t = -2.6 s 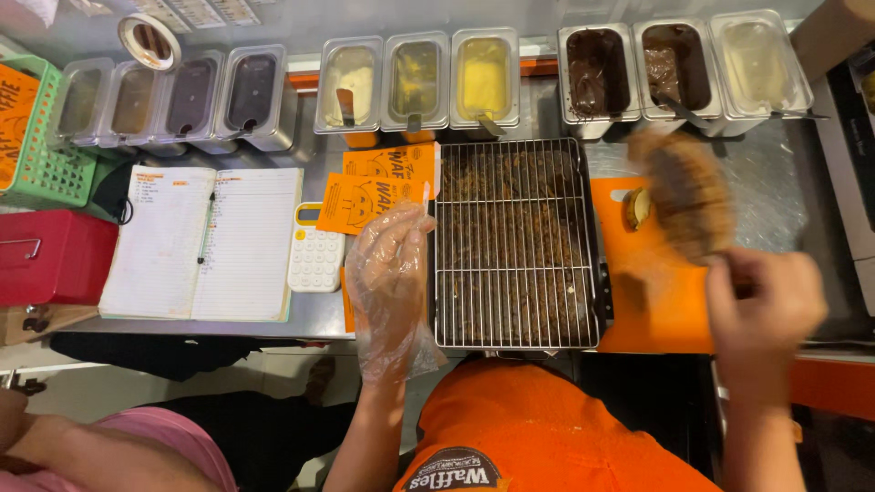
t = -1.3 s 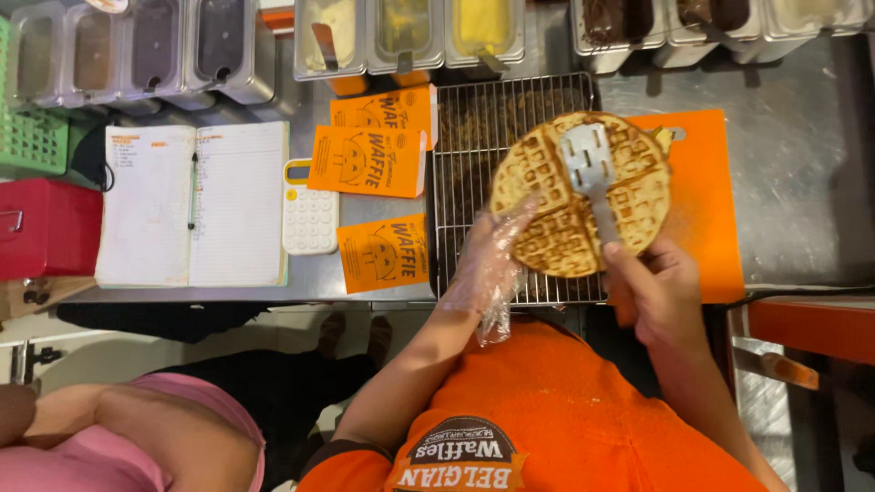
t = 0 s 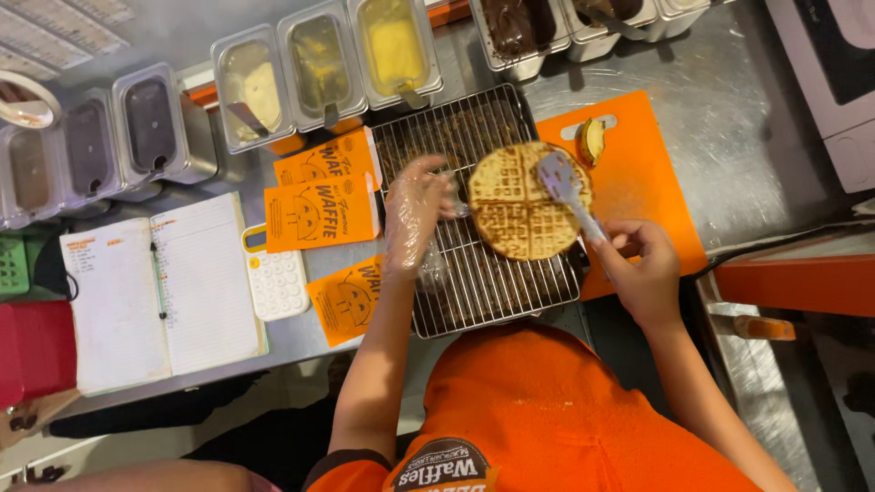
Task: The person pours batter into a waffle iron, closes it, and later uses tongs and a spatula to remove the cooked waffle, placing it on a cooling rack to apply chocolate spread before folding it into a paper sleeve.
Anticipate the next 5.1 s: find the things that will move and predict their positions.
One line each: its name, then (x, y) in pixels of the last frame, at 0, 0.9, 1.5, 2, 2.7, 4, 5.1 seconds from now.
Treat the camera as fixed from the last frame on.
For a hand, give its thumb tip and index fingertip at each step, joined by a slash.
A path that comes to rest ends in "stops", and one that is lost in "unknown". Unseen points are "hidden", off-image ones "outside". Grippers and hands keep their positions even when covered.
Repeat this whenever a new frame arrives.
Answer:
round waffle: (529, 201) (469, 204) (472, 206) (471, 200) (477, 204) (481, 194) (478, 188)
slotted metal tongs: (585, 219) (655, 207) (646, 184) stops
spreading knife with milk chocolate: (615, 23) (615, 23) (601, 11) outside (625, 11) (549, 185) (529, 168)
left hand: (445, 176)/(441, 158) (524, 190)/(488, 142) (540, 215)/(508, 156) (537, 216)/(508, 154) (532, 210)/(503, 153) (475, 183)/(455, 136) (458, 163)/(464, 127)
right hand: (598, 242)/(610, 234) (649, 241)/(664, 234) (615, 50)/(626, 12) outside/(642, 1) (653, 25)/(642, 25) (607, 217)/(593, 200) (572, 207)/(552, 175)

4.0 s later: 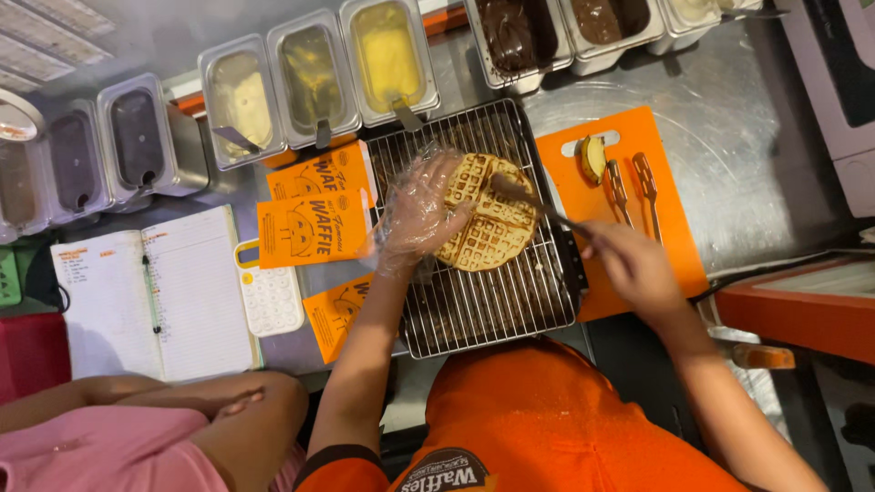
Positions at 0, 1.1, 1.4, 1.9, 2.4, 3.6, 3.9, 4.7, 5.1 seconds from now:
spreading knife with milk chocolate: (543, 208) (524, 188) (528, 181) (536, 196) (523, 192) (516, 259) (548, 236) (555, 241) (520, 191)
left hand: (470, 201)/(450, 153) (453, 181)/(459, 145) (453, 185)/(465, 148) (456, 183)/(469, 149) (459, 179)/(470, 148) (459, 184)/(471, 155) stops
right hand: (603, 239)/(588, 222) (568, 225)/(548, 195) (570, 218)/(552, 189) (588, 232)/(562, 203) (565, 223)/(550, 200) (577, 289)/(548, 263) (607, 281)/(579, 253) (602, 286)/(585, 256) (570, 236)/(546, 204)

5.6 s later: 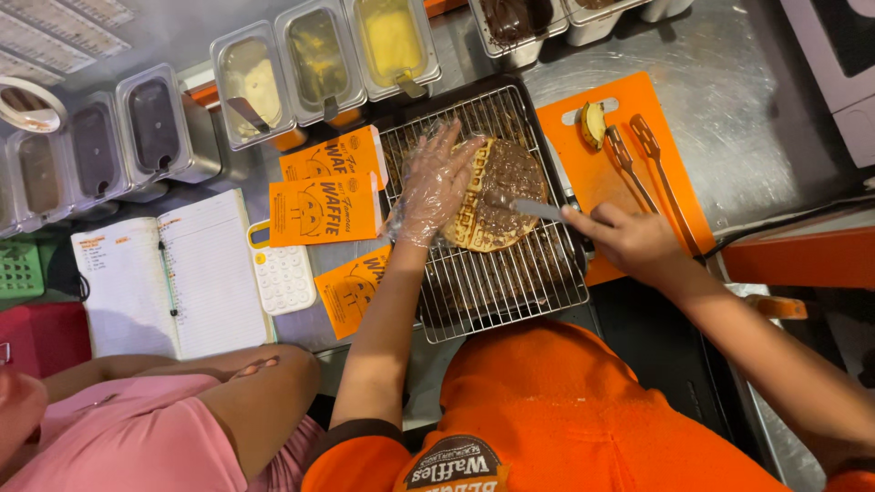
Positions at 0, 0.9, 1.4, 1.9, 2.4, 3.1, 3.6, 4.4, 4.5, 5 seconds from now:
spreading knife with milk chocolate: (533, 208) (521, 237) (513, 274) (569, 259) (563, 260) (575, 234) (569, 247) (556, 222) (562, 212) (591, 234)
right hand: (595, 231)/(567, 209) (572, 267)/(549, 242) (573, 302)/(543, 275) (614, 281)/(606, 274) (609, 277)/(602, 277) (609, 261)/(603, 259) (622, 269)/(614, 284) (613, 243)/(606, 258) (606, 233)/(603, 242) (639, 244)/(642, 267)

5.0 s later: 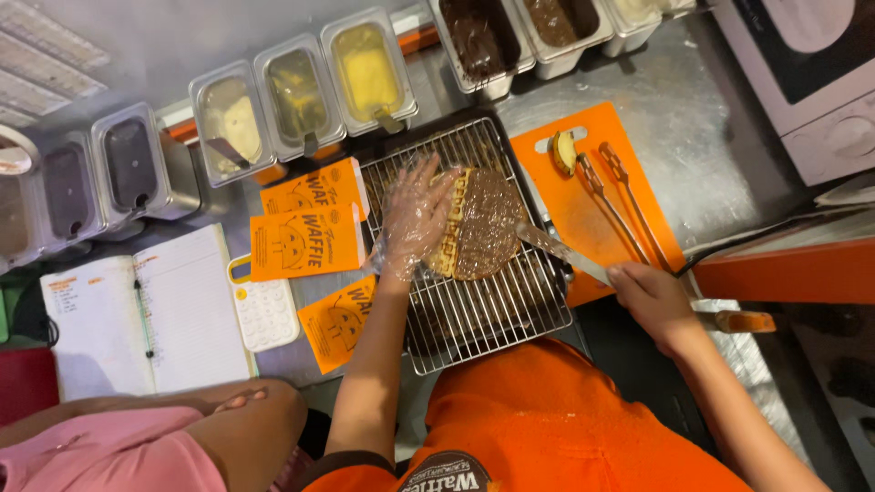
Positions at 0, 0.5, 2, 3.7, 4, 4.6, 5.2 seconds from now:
round waffle: (469, 223) (475, 220) (472, 222) (448, 217) stops
spreading knife with dark chocolate: hidden hidden (525, 59) (582, 34) (523, 185) (516, 189) (509, 220)
left hand: (453, 193)/(459, 169) (451, 190)/(454, 165) (493, 130)/(473, 101) (481, 276)/(492, 248) (470, 283)/(479, 252) (472, 291)/(482, 258) (459, 282)/(482, 258)
right hand: (612, 262)/(616, 284) (595, 24)/(609, 13) (559, 43)/(549, 41) (614, 10)/(610, 21) (581, 202)/(558, 189) (554, 214)/(534, 192) (558, 242)/(536, 224)

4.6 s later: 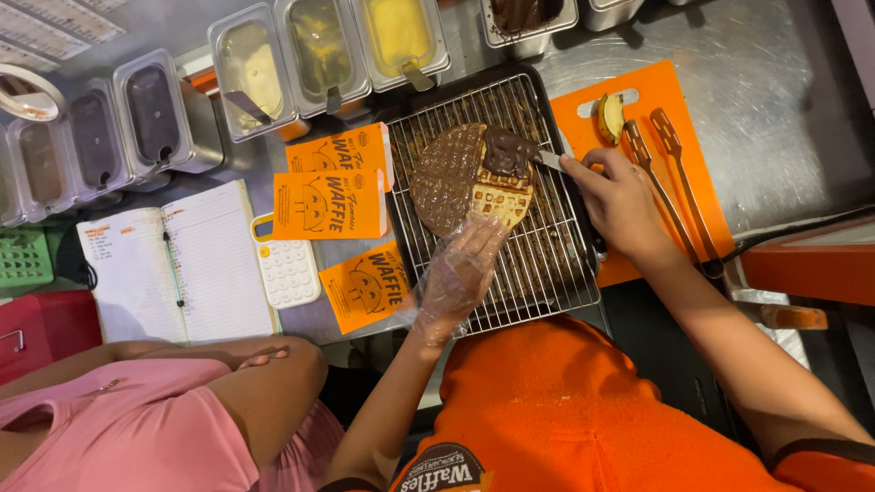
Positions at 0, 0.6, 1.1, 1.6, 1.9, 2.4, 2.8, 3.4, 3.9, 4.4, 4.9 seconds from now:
spreading knife with dark chocolate: (544, 157) (534, 191) (523, 220) (515, 238) (527, 246) (563, 242) (565, 249) (548, 216) (536, 213) (542, 218) (544, 229)
left hand: (491, 264)/(503, 230) (478, 254)/(504, 230) (489, 237)/(449, 207) (468, 234)/(427, 219) (448, 230)/(435, 215) (448, 235)/(454, 227) stops
right hand: (585, 186)/(564, 162) (587, 217)/(563, 197) (578, 241)/(550, 223) (565, 258)/(537, 240) (591, 270)/(554, 246) (622, 267)/(588, 244) (624, 274)/(591, 250) (613, 250)/(583, 223) (601, 243)/(567, 219) (612, 249)/(580, 225) (601, 256)/(569, 232)

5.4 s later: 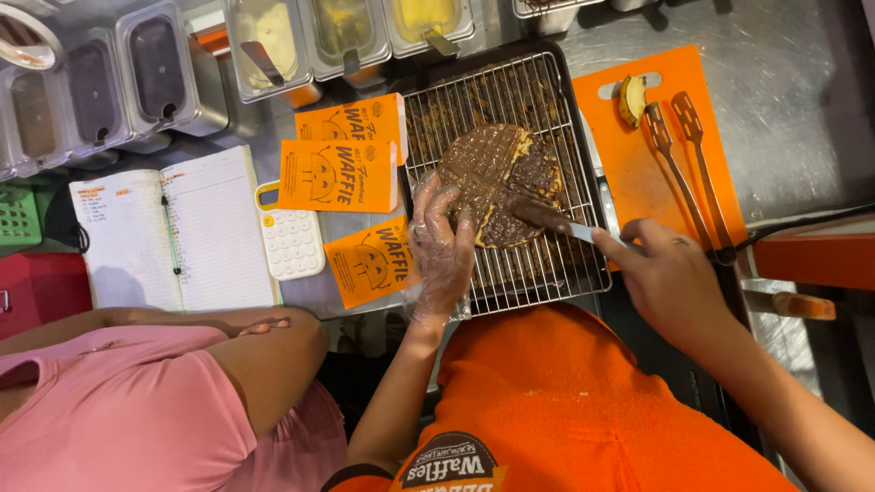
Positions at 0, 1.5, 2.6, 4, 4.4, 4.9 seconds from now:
spreading knife with dark chocolate: (566, 227) (538, 257) (564, 219) (570, 216) (574, 201) (578, 177)
left hand: (467, 218)/(467, 210) (461, 215)/(462, 198) (460, 220)/(453, 193) (488, 117)/(507, 130) (546, 75)/(543, 136) (540, 70)/(544, 122)
right hand: (623, 261)/(592, 232) (599, 297)/(566, 261) (622, 259)/(598, 229) (628, 254)/(602, 225) (627, 233)/(603, 208) (626, 212)/(602, 186)

